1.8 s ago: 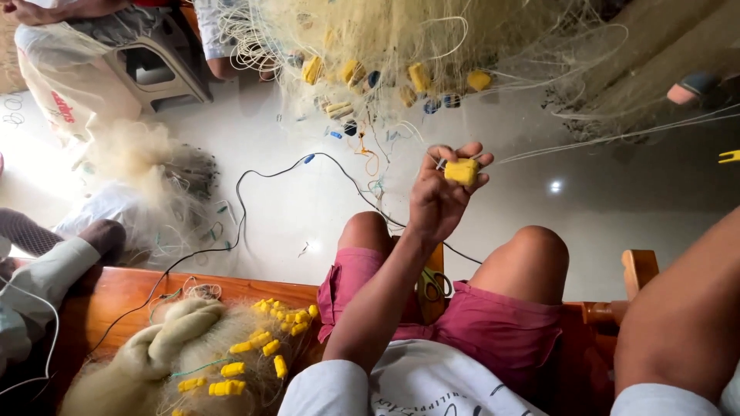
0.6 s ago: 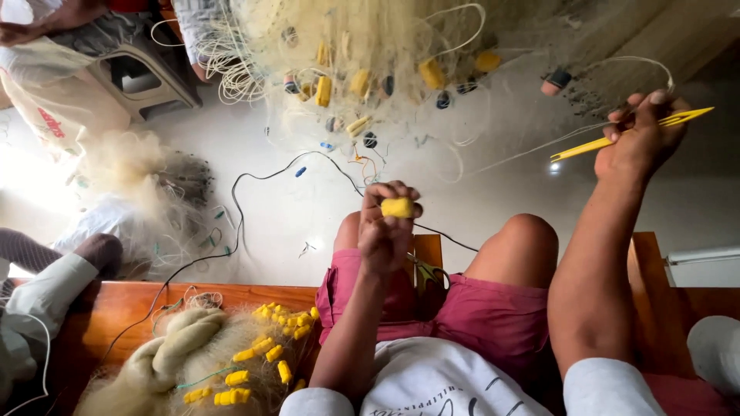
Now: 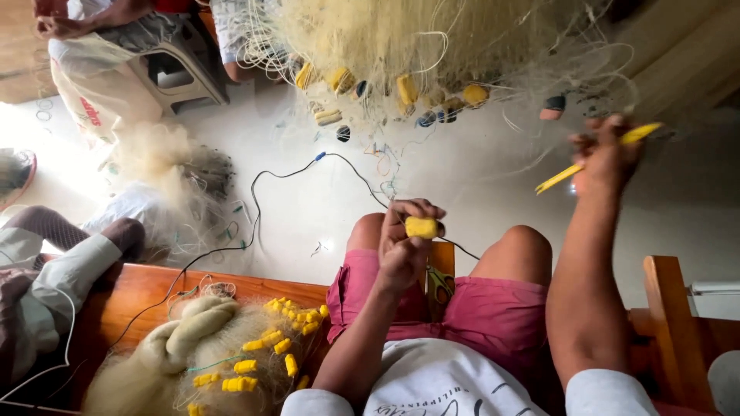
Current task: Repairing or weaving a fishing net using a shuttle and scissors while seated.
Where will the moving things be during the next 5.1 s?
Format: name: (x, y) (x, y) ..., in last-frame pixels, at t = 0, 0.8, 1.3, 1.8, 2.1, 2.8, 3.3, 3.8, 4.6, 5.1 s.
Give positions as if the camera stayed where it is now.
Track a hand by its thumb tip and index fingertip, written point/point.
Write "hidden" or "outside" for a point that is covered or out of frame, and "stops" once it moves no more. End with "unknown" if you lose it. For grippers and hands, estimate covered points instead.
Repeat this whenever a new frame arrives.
yellow net float: (421, 228) (423, 217) (413, 224) (403, 196) (425, 156) (364, 184) (327, 187) (303, 190) (328, 191) (325, 197)
yellow netting shuttle: (599, 158) (533, 179) (536, 198) (526, 201) (519, 202) (483, 198) (477, 280) (480, 290) (497, 250) (485, 203)
green-handled scissors: (437, 283) (437, 283) (437, 283) (437, 283) (437, 283) (437, 283) (431, 271) (432, 272) (472, 259) (439, 189)
nylon fishing net line: (497, 191) (473, 188) (496, 200) (496, 189) (492, 191) (446, 162) (400, 172) (379, 182) (406, 180) (401, 186)
left hand: (423, 235)/(419, 217) (417, 231)/(414, 209) (400, 231)/(405, 211) (390, 206)/(392, 184) (471, 198)/(512, 187) (404, 150)/(422, 142) (362, 150)/(379, 152) (361, 146)/(343, 162) (387, 148)/(376, 161) (386, 158)/(376, 173)
right hand: (610, 116)/(611, 120) (546, 134)/(545, 139) (543, 163)/(540, 164) (537, 166)/(537, 168) (527, 168)/(529, 173) (486, 157)/(485, 161) (442, 286)/(443, 276) (440, 289)/(437, 273) (473, 288)/(453, 245) (457, 226)/(447, 181)

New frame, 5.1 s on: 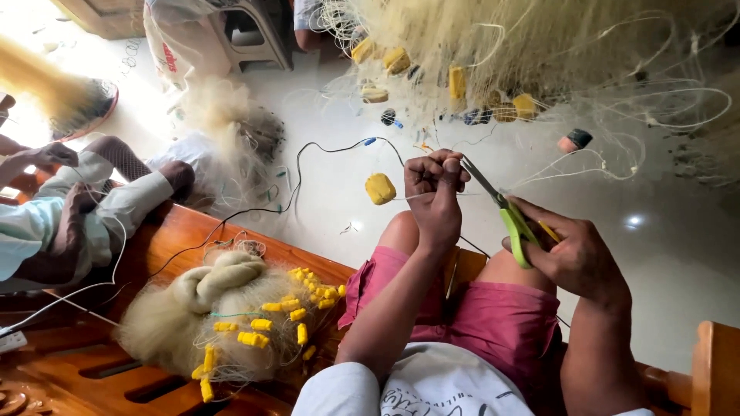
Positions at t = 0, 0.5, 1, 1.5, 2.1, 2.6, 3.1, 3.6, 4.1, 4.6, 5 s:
yellow net float: (379, 188) (380, 191) (375, 191) (376, 180) (382, 183) (389, 187) (393, 189) (392, 190) (393, 189) (387, 176) (357, 158)
yellow netting shuttle: (548, 230) (549, 229) (551, 223) (557, 223) (550, 214) (558, 217) (563, 223) (559, 221) (558, 218) (563, 224) (513, 314)
green-handled scissors: (505, 208) (507, 208) (509, 204) (522, 203) (520, 191) (529, 194) (536, 202) (536, 200) (534, 194) (536, 199) (441, 315)
nylon fishing net line: (460, 193) (458, 197) (454, 193) (455, 188) (460, 186) (467, 188) (472, 193) (473, 192) (474, 191) (467, 188) (436, 165)
left hand: (451, 161)/(437, 175) (451, 167)/(437, 180) (447, 164)/(432, 178) (432, 164)/(439, 161) (444, 169)/(453, 164) (458, 172)/(463, 166) (464, 174)/(470, 169) (461, 174)/(465, 168) (463, 172)/(469, 167) (453, 161)/(459, 156) (418, 147)/(422, 151)
right hand: (511, 247)/(510, 198) (523, 242)/(512, 197) (530, 232)/(517, 190) (530, 231)/(525, 182) (539, 213)/(531, 172) (550, 214)/(543, 172) (553, 223)/(545, 180) (551, 222)/(545, 175) (555, 222)/(545, 171) (545, 223)/(545, 180) (464, 318)/(442, 302)

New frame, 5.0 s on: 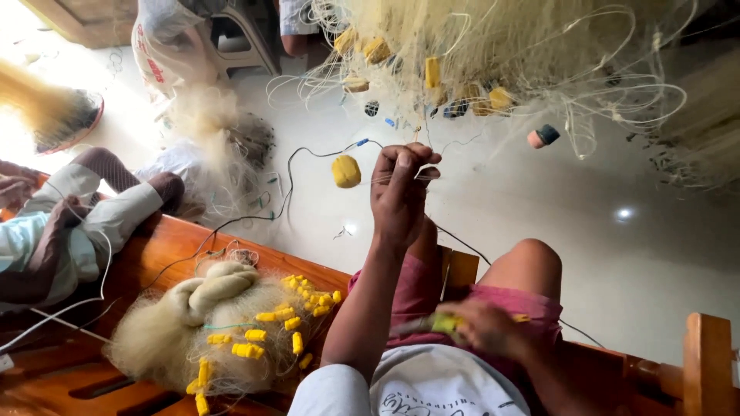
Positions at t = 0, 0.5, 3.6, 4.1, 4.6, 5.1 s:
yellow net float: (346, 171) (382, 177) (373, 196) (392, 212) (390, 206) (388, 180)
yellow netting shuttle: (509, 319) (492, 327) hidden (542, 201) (556, 204) (533, 180)
nylon fishing net line: (425, 176) (460, 175) (473, 186) (501, 199) (502, 193) (485, 171)
left hand: (407, 158)/(411, 162) (463, 169)/(448, 169) (471, 184)/(441, 183) (491, 198)/(461, 200) (486, 194)/(455, 195) (450, 176)/(468, 165)

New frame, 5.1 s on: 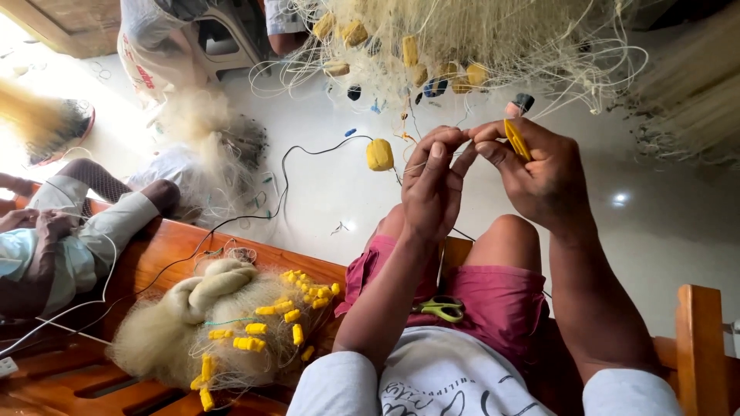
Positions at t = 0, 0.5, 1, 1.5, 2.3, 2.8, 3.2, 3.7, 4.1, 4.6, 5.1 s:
yellow net float: (379, 155) (359, 152) (374, 158) (373, 171) (377, 163) (374, 162) (365, 172) (375, 179) (377, 170) (362, 162) (354, 161)
yellow netting shuttle: (517, 141) (504, 147) (511, 135) (509, 146) (507, 156) (504, 155) (490, 135) (444, 161) (464, 266) (478, 173) (481, 157)
nylon fishing net line: (472, 139) (455, 161) (465, 149) (462, 152) (467, 148) (461, 146) (458, 155) (459, 171) (467, 158) (449, 149) (449, 156)
left hand: (439, 148)/(456, 136) (416, 144)/(429, 129) (452, 152)/(440, 156) (457, 158)/(441, 166) (463, 155)/(446, 161) (459, 151)/(441, 162) (454, 162)/(427, 170) (470, 172)/(439, 170) (468, 158)/(443, 164) (447, 150)/(419, 156) (449, 159)/(418, 161)
right hand: (480, 138)/(477, 139) (474, 145)/(470, 145) (472, 138)/(472, 134) (465, 142)/(466, 140) (471, 140)/(472, 139) (467, 140)/(468, 138) (504, 125)/(495, 112) (458, 164)/(449, 157) (456, 304)/(446, 313) (486, 180)/(480, 167) (493, 156)/(487, 149)

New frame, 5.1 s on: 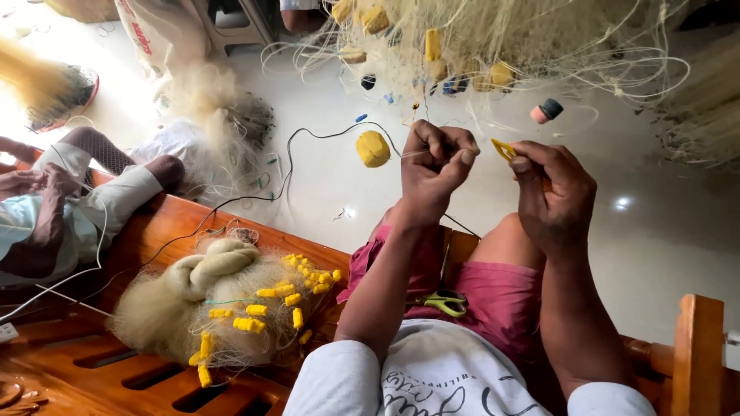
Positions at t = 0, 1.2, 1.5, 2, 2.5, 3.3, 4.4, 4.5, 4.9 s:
yellow net float: (372, 148) (370, 152) (375, 151) (370, 149) (360, 139) (333, 146) (336, 136) (333, 134) (341, 137)
yellow netting shuttle: (506, 153) (492, 155) (525, 142) (581, 195) (493, 238) (545, 243) (595, 302) (617, 182) (519, 119)
nylon fishing net line: (473, 150) (466, 149) (473, 148) (460, 143) (450, 137) (412, 137) (410, 125) (411, 129) (417, 131)
left hand: (472, 152)/(440, 153) (465, 151)/(430, 154) (470, 152)/(437, 154) (457, 146)/(430, 149) (447, 138)/(420, 141) (412, 136)/(387, 141) (401, 131)/(396, 140) (393, 126)/(397, 139) (402, 126)/(408, 142)
right hand: (520, 153)/(513, 145) (502, 155)/(502, 149) (527, 160)/(518, 125) (576, 203)/(569, 188) (479, 239)/(474, 258) (565, 239)/(514, 256) (604, 326)/(544, 276) (619, 225)/(583, 189) (498, 119)/(498, 108)

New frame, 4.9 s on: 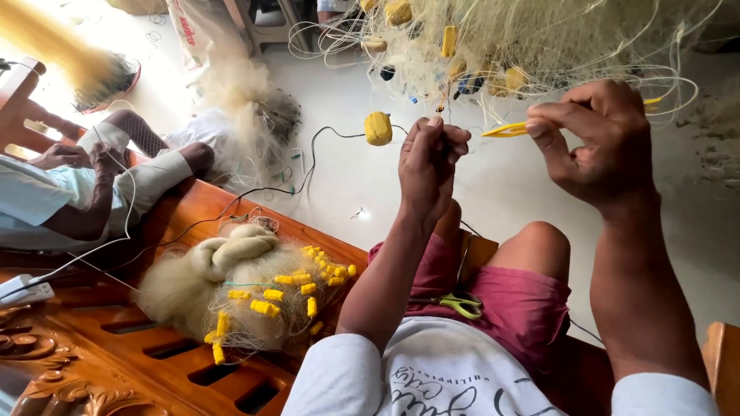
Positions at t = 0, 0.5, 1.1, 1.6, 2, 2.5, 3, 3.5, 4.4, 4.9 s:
yellow net float: (377, 128) (398, 136) (400, 135) (394, 138) (395, 135) (396, 141) (396, 143) (424, 141) (405, 140) (387, 136)
yellow netting shuttle: (555, 120) (503, 134) (646, 226) (498, 321) (545, 335) (537, 161) (523, 146) (483, 152) (692, 342) (670, 254)
nylon fishing net line: (451, 127) (464, 139) (473, 134) (476, 127) (473, 135) (465, 159) (461, 165) (471, 167) (483, 153) (472, 129)
left hand: (437, 121)/(442, 137) (465, 136)/(459, 154) (464, 133)/(457, 139) (475, 127)/(447, 137) (469, 140)/(450, 144) (424, 161)/(451, 155) (410, 148)/(453, 161) (424, 141)/(487, 157) (477, 158)/(462, 157) (468, 133)/(438, 141)
right hand: (534, 119)/(535, 109) (488, 148)/(502, 108) (629, 241)/(628, 234) (484, 321)/(477, 310) (510, 329)/(499, 321) (552, 163)/(550, 145) (535, 144)/(540, 132) (495, 154)/(496, 139) (673, 347)/(658, 337) (700, 235)/(681, 250)

